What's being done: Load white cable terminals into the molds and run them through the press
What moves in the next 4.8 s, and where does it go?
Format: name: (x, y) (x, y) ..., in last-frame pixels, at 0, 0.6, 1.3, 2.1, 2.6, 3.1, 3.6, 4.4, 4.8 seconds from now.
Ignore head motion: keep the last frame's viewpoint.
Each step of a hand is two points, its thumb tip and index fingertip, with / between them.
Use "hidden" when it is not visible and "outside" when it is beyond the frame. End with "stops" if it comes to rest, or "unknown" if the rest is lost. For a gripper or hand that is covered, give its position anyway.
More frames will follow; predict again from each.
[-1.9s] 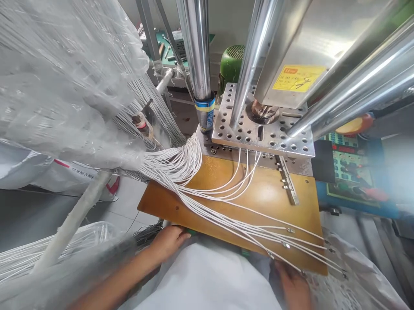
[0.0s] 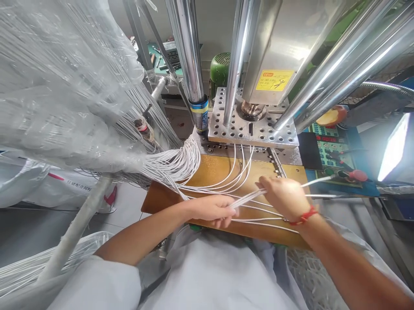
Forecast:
steel mold bar: (278, 165) (278, 165) (278, 165) (278, 173) (279, 174) (277, 175) (274, 175) (272, 178) (277, 179)
bunch of white cables: (241, 201) (244, 205) (242, 205) (245, 205) (246, 206) (246, 207) (246, 207) (245, 206) (252, 202)
left hand: (239, 211)/(238, 216) (253, 203)/(251, 211) (263, 189)/(263, 196) (272, 190)/(269, 196) (275, 192)/(271, 198) (274, 192)/(270, 200) unknown
right hand: (261, 187)/(265, 191) (264, 185)/(259, 181) (267, 178)/(259, 170) (281, 194)/(278, 186) (282, 194)/(277, 189) (279, 194)/(277, 187) (279, 193)/(276, 184) (276, 197)/(276, 185) (282, 196)/(279, 186)

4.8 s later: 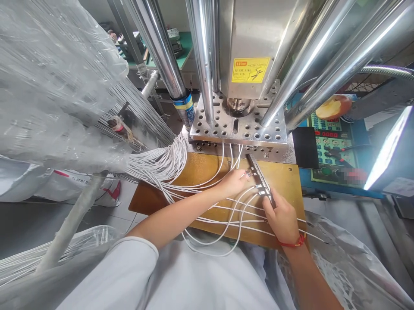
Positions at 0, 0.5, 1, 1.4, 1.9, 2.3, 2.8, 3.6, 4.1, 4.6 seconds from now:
steel mold bar: (261, 180) (262, 181) (261, 181) (260, 183) (264, 185) (263, 184) (261, 187) (256, 192) stops
bunch of white cables: (228, 167) (228, 167) (228, 167) (228, 167) (228, 167) (228, 167) (228, 167) (227, 154) (202, 138) (178, 157)
bunch of white cables: (237, 203) (238, 205) (237, 205) (237, 206) (238, 206) (238, 205) (237, 205) (228, 200) stops
left hand: (247, 175)/(248, 179) (250, 178)/(249, 182) (251, 180)/(249, 183) (249, 177)/(250, 182) (247, 176)/(244, 182) (248, 177)/(245, 181) (249, 178)/(243, 182) (236, 144)/(241, 150) (224, 135)/(229, 145) (203, 154)/(207, 163)
right hand: (267, 198)/(265, 186) (268, 198)/(265, 186) (267, 199)/(266, 186) (268, 203)/(267, 189) (270, 203)/(269, 190) (269, 203)/(269, 191) (264, 207)/(265, 191) unknown

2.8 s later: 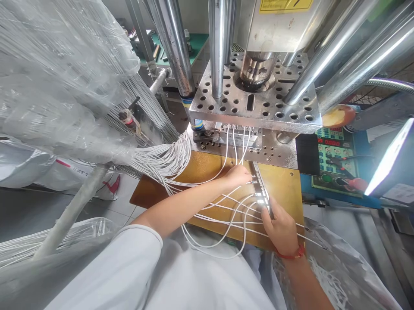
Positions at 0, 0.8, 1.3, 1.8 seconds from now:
bunch of white cables: (234, 159) (235, 160) (216, 153) (204, 163)
bunch of white cables: (238, 205) (229, 200) stops
left hand: (251, 180)/(245, 183) (241, 145)/(245, 152) (230, 136)/(234, 145) (210, 152)/(213, 161)

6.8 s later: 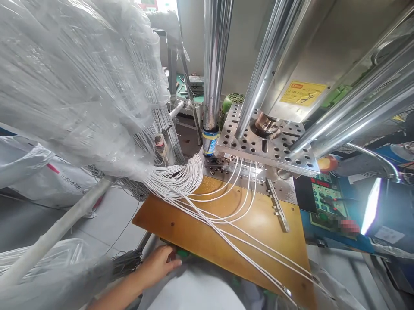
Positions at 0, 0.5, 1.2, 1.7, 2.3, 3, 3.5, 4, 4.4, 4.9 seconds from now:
steel mold bar: (278, 205) (278, 205) (278, 205) (278, 205) (278, 205) (278, 205) (278, 205) (279, 203) (277, 216) (279, 218)
bunch of white cables: (252, 247) (252, 247) (252, 247) (254, 243) (235, 252) (237, 246) (239, 244) (237, 240) (236, 241) (238, 243)
left hand: (180, 260)/(179, 255) (180, 253)/(178, 257) (179, 256)/(175, 260) (236, 240)/(250, 237) (252, 260)/(248, 266) (254, 240)/(251, 250) (262, 233)/(260, 242) (265, 225)/(264, 231) (269, 233)/(266, 237) (271, 234)/(269, 239)

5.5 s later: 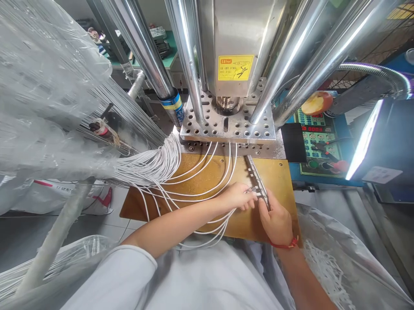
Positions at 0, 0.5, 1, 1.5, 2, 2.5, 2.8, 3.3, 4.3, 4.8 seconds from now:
steel mold bar: (258, 182) (259, 182) (259, 183) (257, 183) (258, 183) (258, 185) (258, 188) (258, 188) (250, 192) (250, 192)
bunch of white cables: (219, 168) (219, 168) (219, 168) (219, 168) (219, 168) (219, 168) (219, 168) (219, 168) (218, 152) (209, 149)
bunch of white cables: (231, 210) (228, 206) (228, 206) (224, 201) (225, 201) (226, 202) (227, 201) (229, 202) (224, 203) (224, 203)
left hand: (256, 193)/(255, 199) (257, 189)/(252, 195) (257, 191)/(252, 195) (242, 172)/(241, 176) (245, 176)/(243, 178) (249, 177)/(244, 184) (248, 176)/(243, 178) (244, 176)/(243, 181) (236, 157)/(235, 141) (222, 142)/(226, 144)
right hand: (263, 200)/(264, 188) (264, 200)/(264, 189) (263, 200)/(264, 189) (264, 200)/(264, 189) (263, 201)/(263, 190) (263, 203)/(263, 189) (266, 207)/(265, 193) (266, 206)/(265, 193) (255, 191)/(261, 180) unknown

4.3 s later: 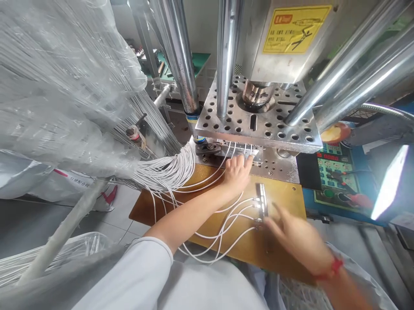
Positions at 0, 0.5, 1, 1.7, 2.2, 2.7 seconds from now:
steel mold bar: hidden hidden hidden (254, 154) (280, 161) (273, 182)
bunch of white cables: (233, 169) (224, 165) (231, 167) (216, 175) (193, 183) hidden
left hand: (249, 175)/(249, 160) (237, 160)/(240, 161) (239, 162)/(239, 171) (227, 170)/(228, 179) (202, 176)/(203, 183) unknown

